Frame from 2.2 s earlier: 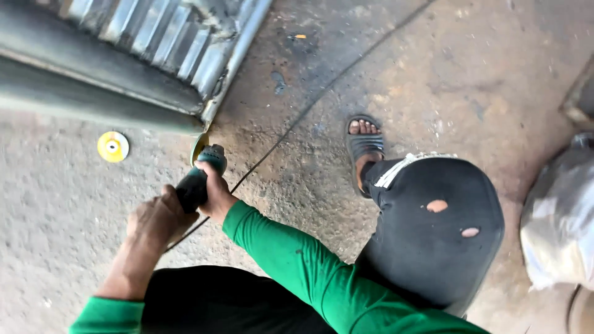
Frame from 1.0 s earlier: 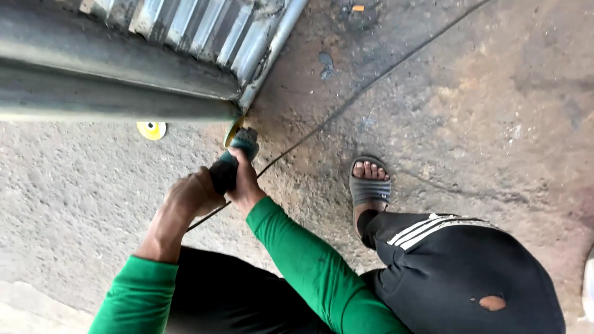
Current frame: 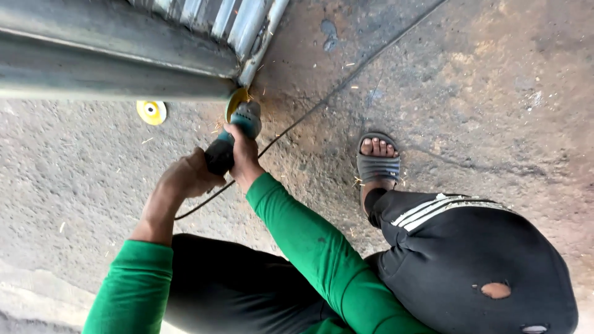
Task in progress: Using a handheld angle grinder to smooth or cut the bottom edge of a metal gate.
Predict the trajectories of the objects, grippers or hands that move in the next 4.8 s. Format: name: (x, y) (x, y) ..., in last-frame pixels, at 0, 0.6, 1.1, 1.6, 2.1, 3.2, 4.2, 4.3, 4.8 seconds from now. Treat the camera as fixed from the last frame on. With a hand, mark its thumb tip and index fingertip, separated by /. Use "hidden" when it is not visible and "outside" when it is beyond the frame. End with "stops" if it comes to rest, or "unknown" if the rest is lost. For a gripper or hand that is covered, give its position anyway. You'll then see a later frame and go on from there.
teal and black corded angle grinder: (234, 135) (231, 144) (230, 143) (233, 136) (234, 140) (234, 140) (236, 144) (233, 139) (237, 148)

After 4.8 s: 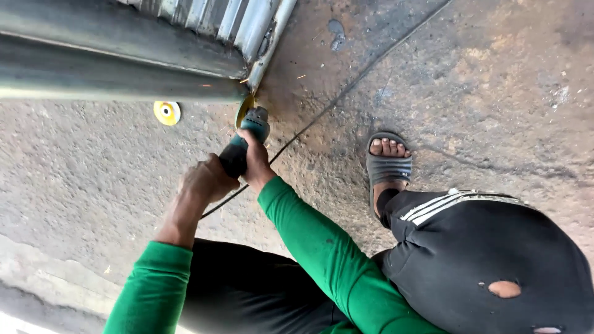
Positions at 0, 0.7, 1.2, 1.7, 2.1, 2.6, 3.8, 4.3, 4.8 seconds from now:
teal and black corded angle grinder: (244, 139) (244, 133) (243, 139) (243, 134) (242, 141) (246, 135) (248, 132) (249, 128) (252, 139)
left hand: (242, 179)/(215, 166) (237, 179)/(215, 168) (230, 180)/(215, 168) (228, 176)/(212, 166) (224, 179)/(209, 172) (228, 170)/(213, 162) (250, 178)/(220, 168) (254, 179)/(224, 169) (254, 181)/(225, 172)

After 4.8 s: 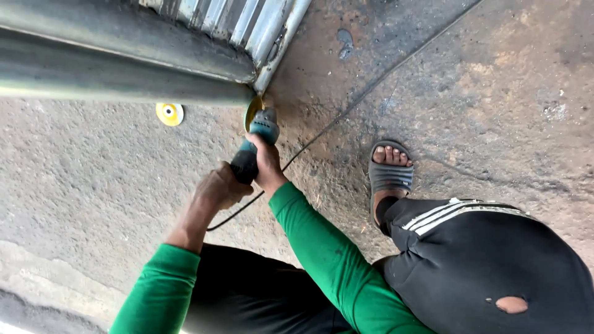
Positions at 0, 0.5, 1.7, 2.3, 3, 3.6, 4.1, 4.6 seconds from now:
left hand: (256, 185)/(227, 175) (253, 195)/(223, 185) (252, 184)/(221, 172) (253, 186)/(222, 174) (251, 186)/(220, 175) (252, 191)/(221, 181) (238, 184)/(218, 175) (232, 181)/(210, 169)

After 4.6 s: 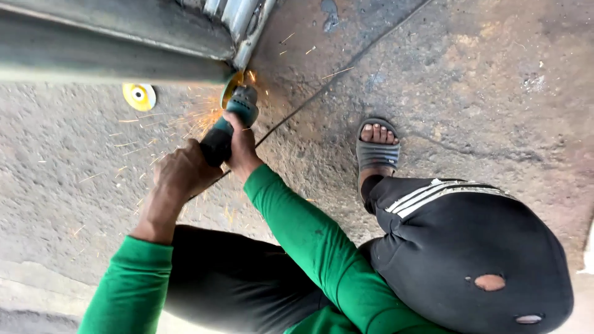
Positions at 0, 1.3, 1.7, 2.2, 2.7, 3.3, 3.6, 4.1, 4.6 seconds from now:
left hand: (220, 171)/(194, 161) (199, 172)/(182, 156) (199, 170)/(188, 157) (201, 172)/(190, 162) (211, 175)/(199, 171) (213, 166)/(202, 163) (210, 160)/(197, 156) (221, 165)/(200, 161) (216, 157)/(206, 155)
right hand: (221, 113)/(226, 120) (214, 112)/(216, 124) (218, 114)/(217, 124) (219, 116)/(218, 125) (224, 122)/(217, 131) (232, 116)/(219, 125) (231, 113)/(219, 121) (229, 117)/(217, 125) (237, 117)/(220, 124)

